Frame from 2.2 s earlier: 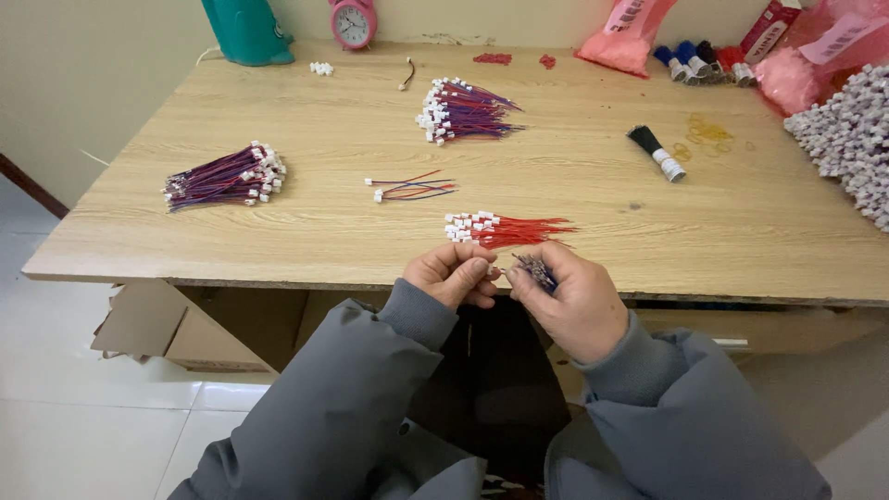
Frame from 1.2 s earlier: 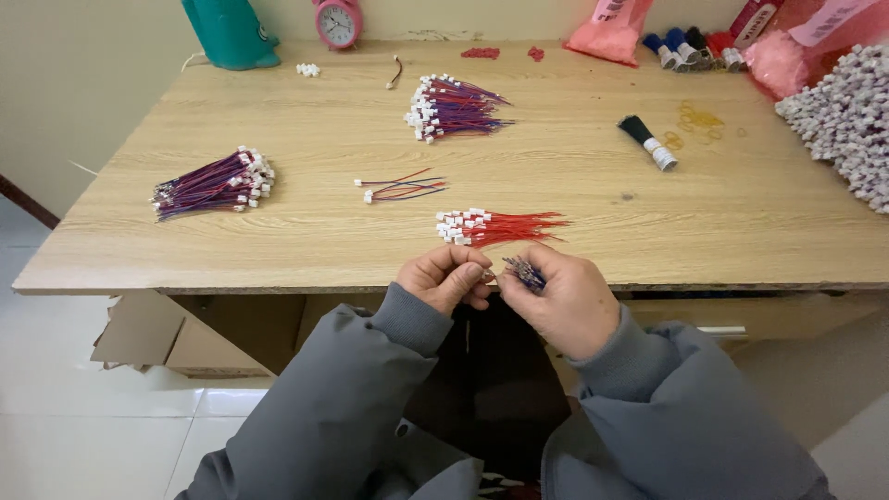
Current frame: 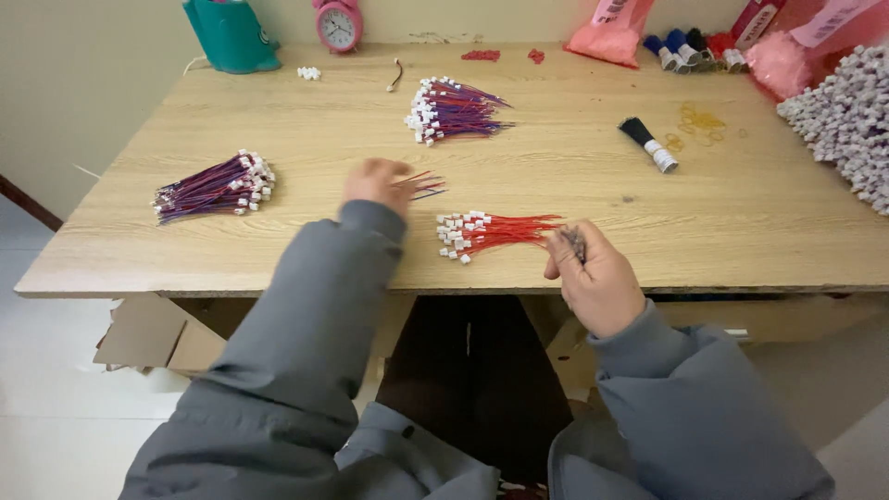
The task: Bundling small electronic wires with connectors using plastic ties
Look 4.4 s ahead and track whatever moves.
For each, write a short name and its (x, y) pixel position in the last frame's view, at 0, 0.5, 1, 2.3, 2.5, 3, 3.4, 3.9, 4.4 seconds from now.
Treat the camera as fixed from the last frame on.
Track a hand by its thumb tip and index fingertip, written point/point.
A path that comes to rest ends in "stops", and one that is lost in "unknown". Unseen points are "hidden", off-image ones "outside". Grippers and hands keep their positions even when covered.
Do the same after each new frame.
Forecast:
bunch of blue wires: (575, 246) (578, 259) (574, 260) (540, 267) (548, 263) (537, 265) (533, 270) stops
red wire with white connector: hidden hidden (490, 222) (503, 263) (500, 266) (497, 267) stops
left hand: (411, 183)/(409, 171) (489, 222)/(490, 216) (482, 218)/(489, 211) (497, 263)/(501, 254) (484, 260)/(496, 250) (479, 263)/(486, 250) (480, 266)/(481, 252) stops
right hand: (558, 234)/(553, 246) (553, 253)/(554, 268) (550, 255)/(551, 270) (507, 265)/(508, 260) (518, 261)/(518, 257) (510, 266)/(509, 261) (505, 271)/(506, 267) stops

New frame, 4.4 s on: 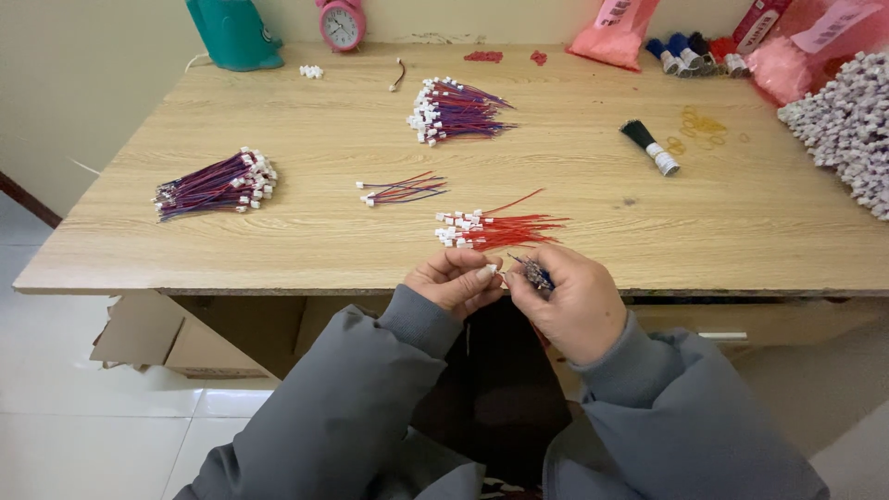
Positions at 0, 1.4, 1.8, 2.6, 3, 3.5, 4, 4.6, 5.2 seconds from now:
bunch of blue wires: (538, 278) (590, 256) (596, 265) (549, 293) (526, 288) (525, 289) (527, 288) (523, 289) (585, 260)
red wire with white connector: hidden hidden (502, 205) (492, 275) (485, 280) (490, 284) (495, 284) (499, 285) (400, 167)
left hand: (489, 271)/(484, 260) (490, 212)/(483, 204) (483, 201)/(483, 194) (477, 276)/(481, 257) (472, 280)/(475, 265) (475, 284)/(479, 270) (482, 283)/(484, 271) (494, 286)/(495, 273) (384, 166)/(381, 154)
right hand: (512, 275)/(517, 272) (571, 251)/(569, 260) (578, 257)/(575, 262) (511, 284)/(506, 278) (500, 283)/(497, 278) (499, 289)/(501, 287) (505, 288)/(513, 287) (503, 288)/(512, 289) (561, 247)/(559, 260)

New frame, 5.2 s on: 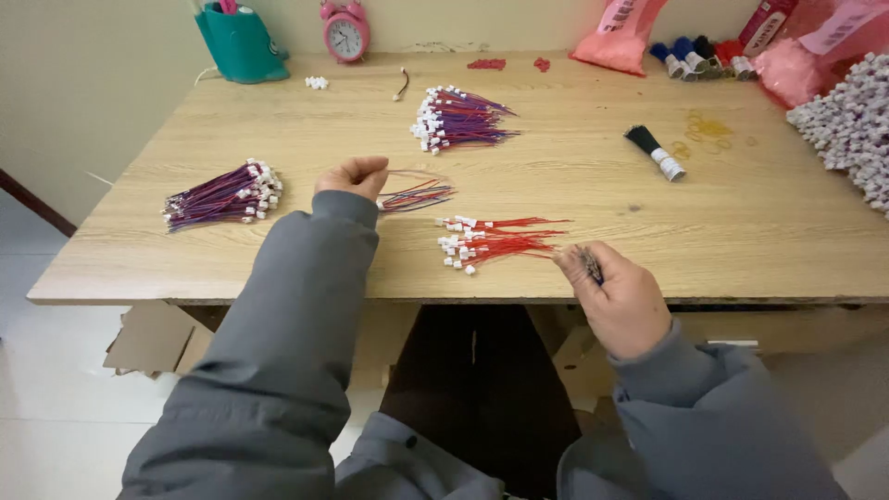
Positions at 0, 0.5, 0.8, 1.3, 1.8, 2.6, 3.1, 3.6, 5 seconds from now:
bunch of blue wires: (589, 264) (580, 265) (578, 269) (578, 266) (572, 266) (559, 273) (540, 281) (541, 283) (531, 288)
red wire with white connector: hidden hidden (475, 219) (481, 203) (478, 220) (515, 237) (546, 255) (548, 261) (495, 283)
left hand: (388, 172)/(385, 159) (445, 219)/(451, 207) (440, 223)/(444, 217) (430, 204)/(434, 197) (432, 219)/(436, 215) (479, 247)/(478, 233) (502, 274)/(502, 263) (494, 276)/(497, 267) (491, 289)/(485, 272)
right hand: (564, 251)/(563, 263) (556, 254)/(556, 263) (553, 255)/(555, 262) (554, 257)/(560, 254) (545, 261)/(546, 260) (530, 267)/(525, 267) (511, 283)/(517, 288) (516, 283)/(513, 280) (509, 289)/(506, 280)

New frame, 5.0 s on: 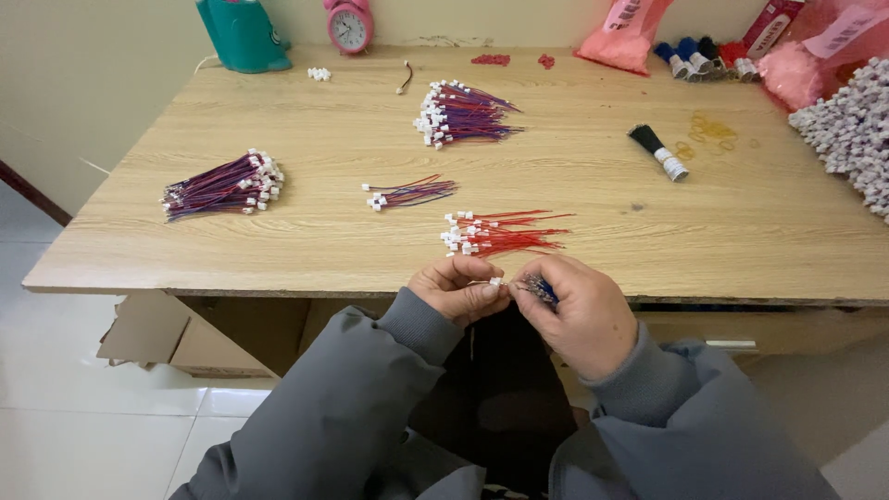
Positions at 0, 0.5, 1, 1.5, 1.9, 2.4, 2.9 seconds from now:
bunch of blue wires: (539, 289) (535, 294) (527, 298) (532, 292) (528, 296) (607, 260) (656, 201)
red wire with white connector: (501, 283) (504, 284) (514, 315) (502, 285) (502, 287) (485, 260) (405, 166)
left hand: (496, 289)/(491, 272) (502, 289)/(495, 272) (502, 294)/(496, 278) (500, 289)/(493, 271) (503, 291)/(497, 274) (450, 237)/(441, 219) (379, 171)/(376, 158)
right hand: (517, 290)/(514, 280) (513, 294)/(515, 285) (512, 299)/(511, 290) (512, 292)/(511, 285) (510, 293)/(511, 287) (581, 245)/(573, 257) (647, 182)/(634, 198)

